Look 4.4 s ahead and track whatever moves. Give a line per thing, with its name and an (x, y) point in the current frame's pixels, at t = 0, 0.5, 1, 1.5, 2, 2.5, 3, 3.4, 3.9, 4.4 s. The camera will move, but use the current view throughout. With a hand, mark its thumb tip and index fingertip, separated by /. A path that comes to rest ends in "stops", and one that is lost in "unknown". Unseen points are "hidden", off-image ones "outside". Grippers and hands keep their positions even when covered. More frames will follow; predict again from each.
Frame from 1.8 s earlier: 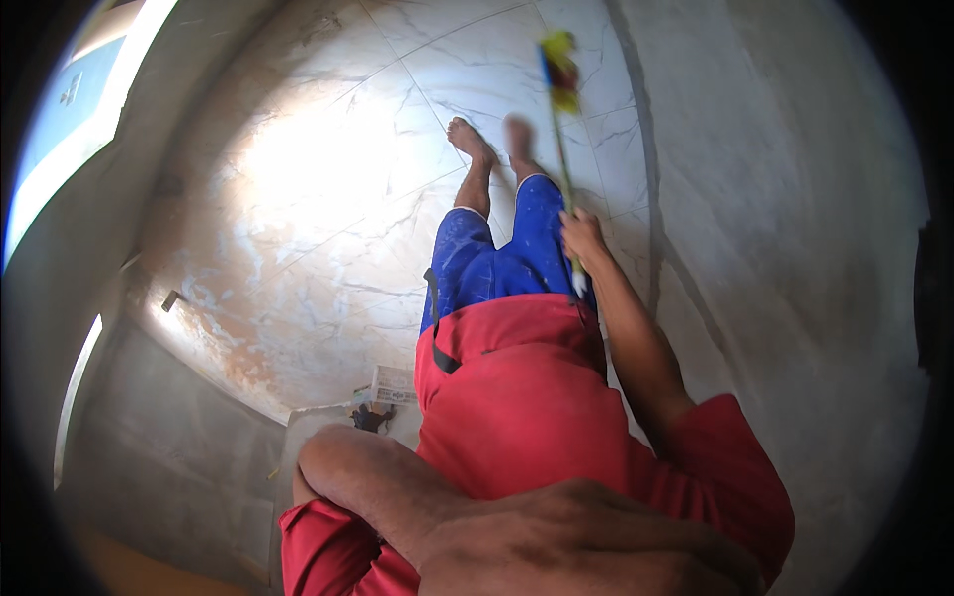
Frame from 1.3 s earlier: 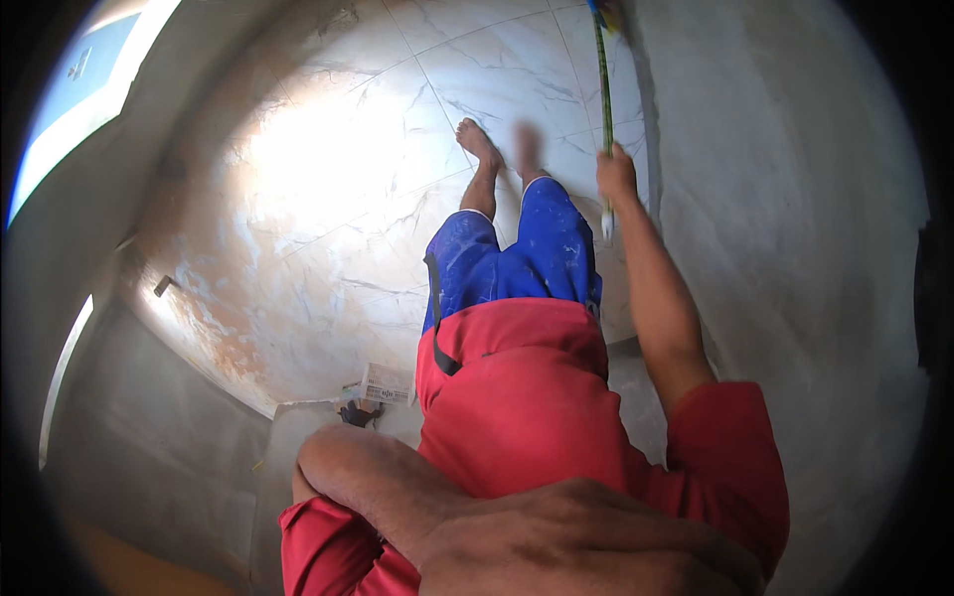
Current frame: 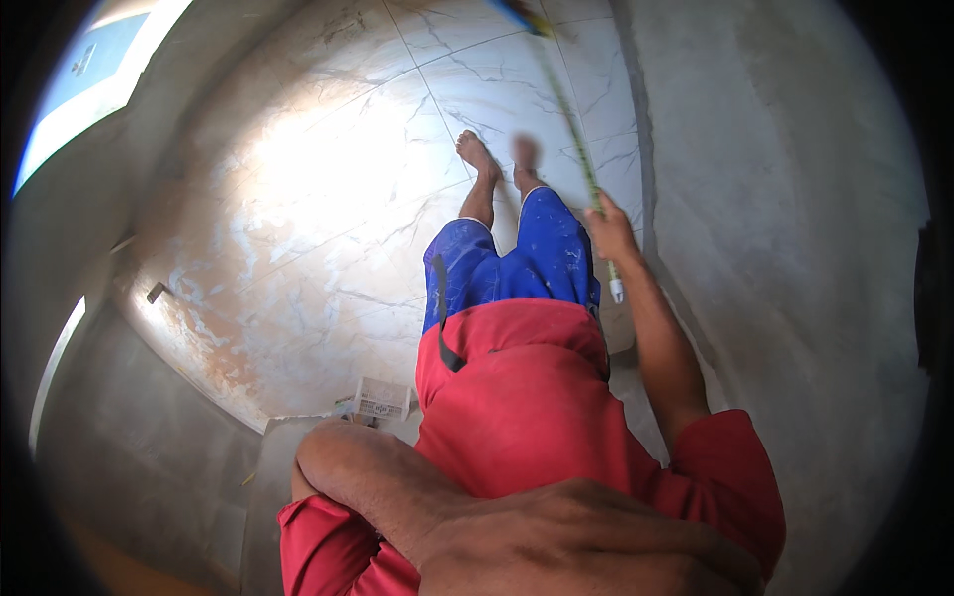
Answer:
broom with green handle and yellow, red and blue head: (575, 137) (396, 171) (549, 173) (558, 143) (389, 174) (597, 204) (482, 178) (479, 196) (483, 153) (349, 272)
left hand: outside outside/(739, 589) outside outside outside (353, 582)/outside outside (362, 467)/(450, 465) (347, 404)/(395, 392) (347, 544)/(407, 558)
right hand: (586, 211)/(591, 191) (454, 220)/(452, 203) (546, 226)/(549, 222) (566, 206)/(570, 181) (458, 219)/(452, 198) (594, 255)/(592, 246) (528, 237)/(519, 213) (499, 230)/(497, 227) (503, 198)/(501, 183) (400, 284)/(397, 273)

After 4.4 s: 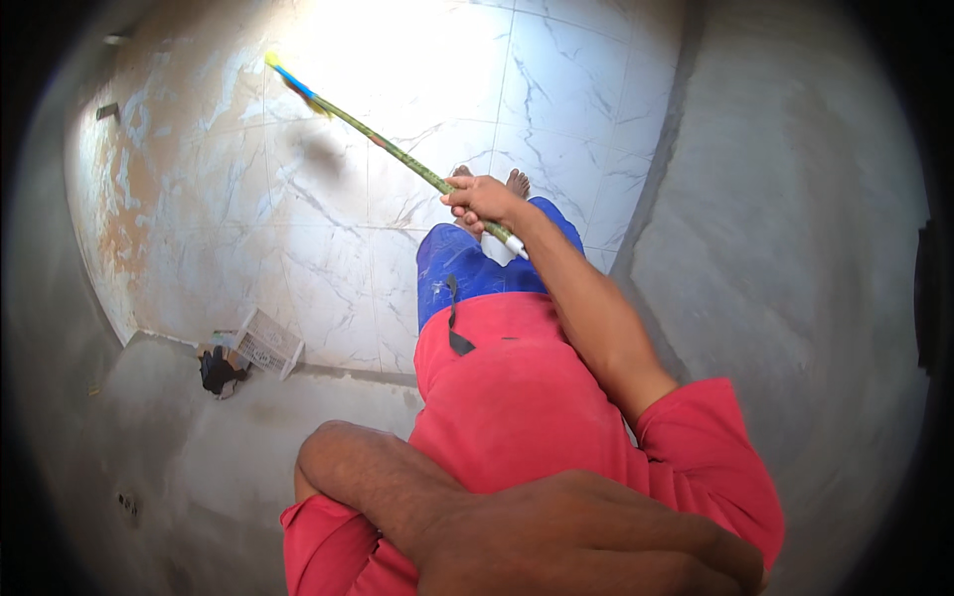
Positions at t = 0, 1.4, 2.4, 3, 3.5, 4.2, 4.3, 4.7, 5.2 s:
broom with green handle and yellow, red and blue head: (395, 152) (731, 45) (739, 14) outside outside outside outside outside hidden
right hand: (453, 198)/(447, 189) (729, 70)/(729, 74) (783, 58)/(782, 62) outside (785, 27)/(784, 28) outside outside (770, 27)/(771, 30) outside

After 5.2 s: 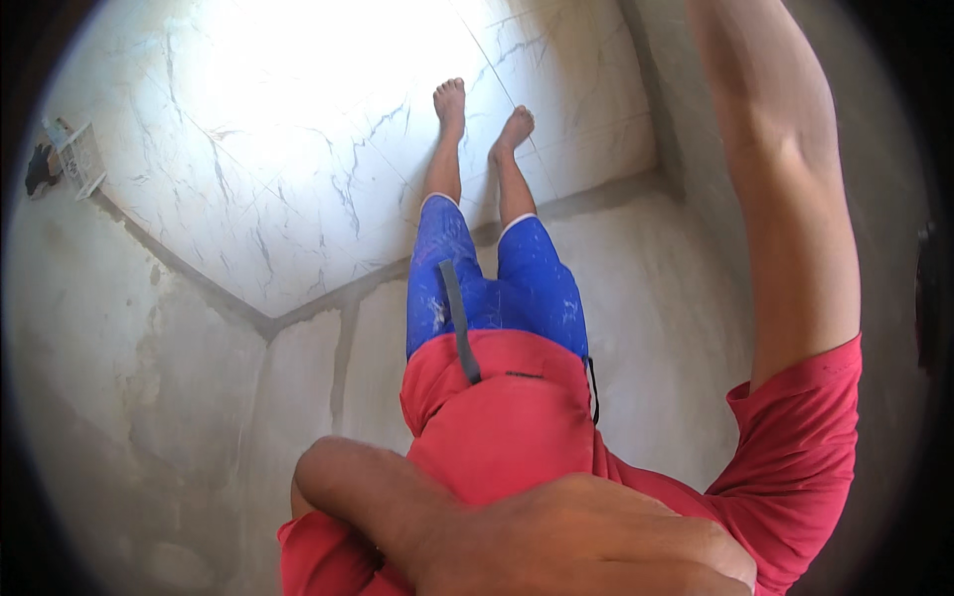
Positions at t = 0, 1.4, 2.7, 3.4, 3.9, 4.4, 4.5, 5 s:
broom with green handle and yellow, red and blue head: hidden (624, 189) (581, 70) (614, 227) (568, 47) (539, 185) (490, 112) (556, 307)
right hand: outside (608, 296)/(601, 293) (591, 163)/(598, 148) (594, 288)/(596, 289) (569, 125)/(571, 102) (508, 213)/(506, 219) (465, 163)/(465, 155) (521, 355)/(520, 351)

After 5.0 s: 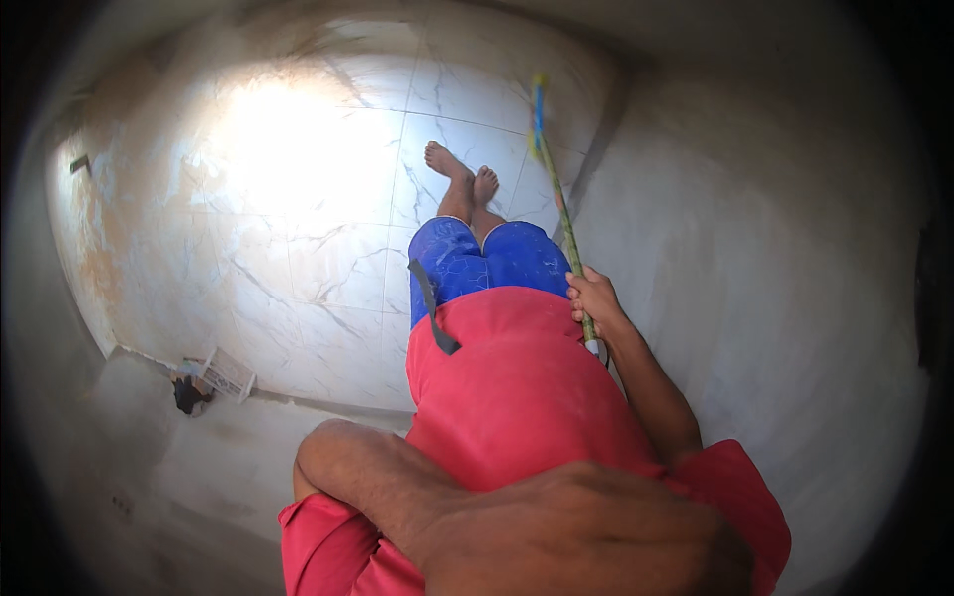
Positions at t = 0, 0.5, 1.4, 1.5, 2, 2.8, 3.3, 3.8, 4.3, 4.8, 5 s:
broom with green handle and yellow, red and blue head: (563, 216) (609, 154) (685, 207) (696, 202) (684, 163) (664, 123) (652, 148) (666, 111) (694, 134) (614, 77) (680, 128)
left hand: outside outside/(773, 551) (657, 184)/(652, 188) (670, 176)/(664, 180) (652, 155)/(647, 159) (632, 136)/(627, 141) (609, 172)/(613, 169) (633, 118)/(632, 123) (660, 137)/(664, 152) (574, 91)/(575, 99) (650, 139)/(648, 145)
right hand: (569, 277)/(568, 275) (594, 171)/(595, 182) (743, 291)/(712, 233) (748, 275)/(725, 221) (705, 231)/(709, 250) (712, 203)/(705, 221) (685, 189)/(684, 204) (673, 161)/(680, 175) (701, 213)/(705, 217) (728, 201)/(721, 201) (737, 248)/(727, 253)

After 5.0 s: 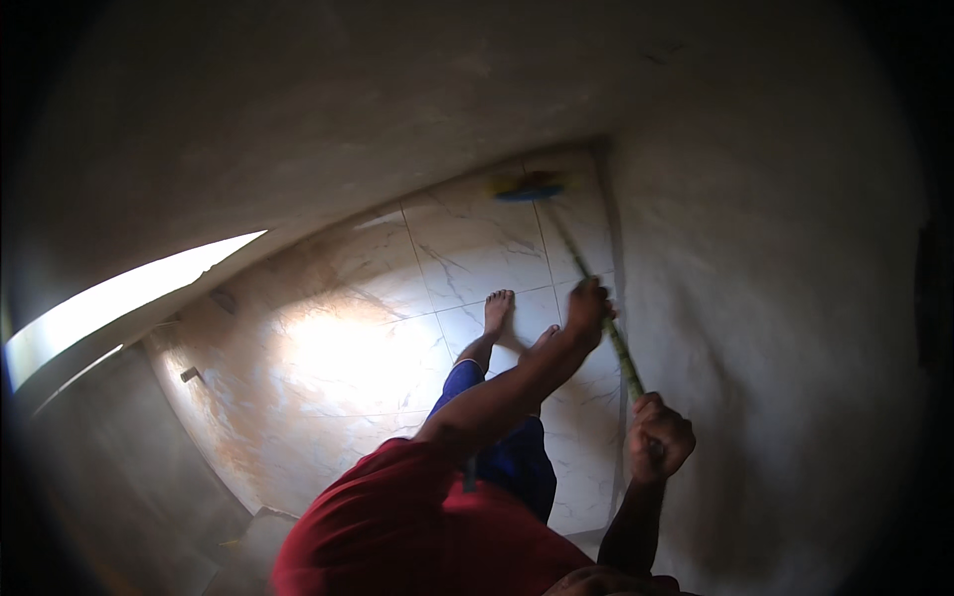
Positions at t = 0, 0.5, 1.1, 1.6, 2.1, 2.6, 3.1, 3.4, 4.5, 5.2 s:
broom with green handle and yellow, red and blue head: (587, 277) (432, 305) (435, 306) (565, 302) (546, 310) (341, 359) (604, 350) (517, 349) (243, 373) (438, 324)
left hand: (594, 277)/(597, 282) (456, 295)/(460, 299) (451, 316)/(449, 319) (573, 312)/(578, 315) (578, 331)/(573, 318) (375, 349)/(371, 349) outside outside outside outside
right hand: (634, 424)/(638, 423) (548, 345)/(544, 359) (507, 368)/(503, 368) (586, 408)/(584, 403) (576, 444)/(573, 435) (433, 395)/(423, 374) (642, 410)/(643, 403) (538, 372)/(540, 378) (255, 368)/(263, 363) (416, 295)/(420, 300)

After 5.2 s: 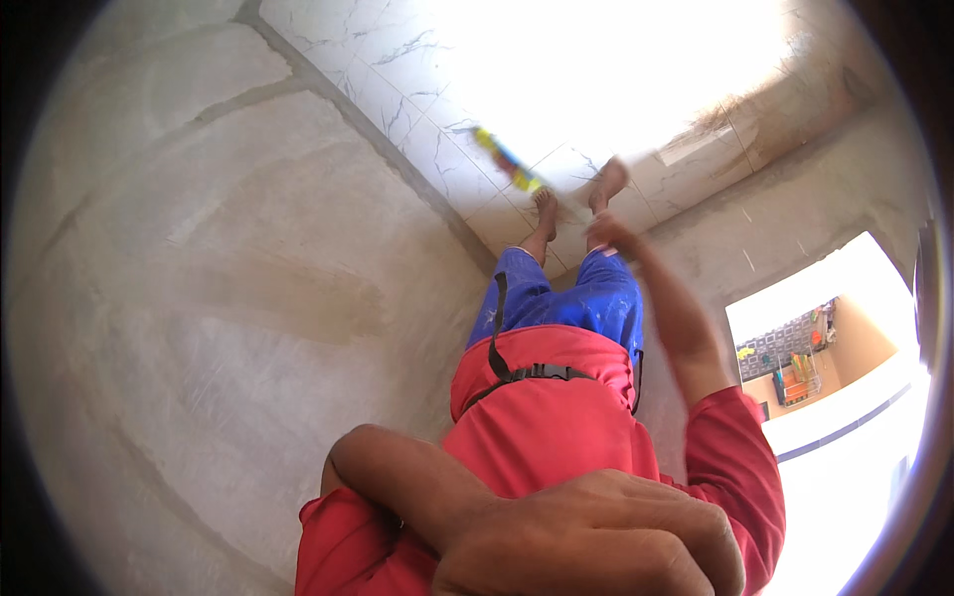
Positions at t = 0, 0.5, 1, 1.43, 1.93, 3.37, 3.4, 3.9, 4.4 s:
broom with green handle and yellow, red and blue head: (572, 207) (739, 87) (709, 117) (634, 170) (813, 100) (504, 156) (540, 142) (637, 78) (533, 61)
right hand: (603, 233)/(598, 228) (751, 130)/(751, 139) (753, 162)/(748, 158) (696, 239)/(692, 218) (801, 155)/(796, 154) (564, 178)/(562, 177) (583, 166)/(581, 164) (670, 138)/(669, 147) (589, 91)/(579, 89)

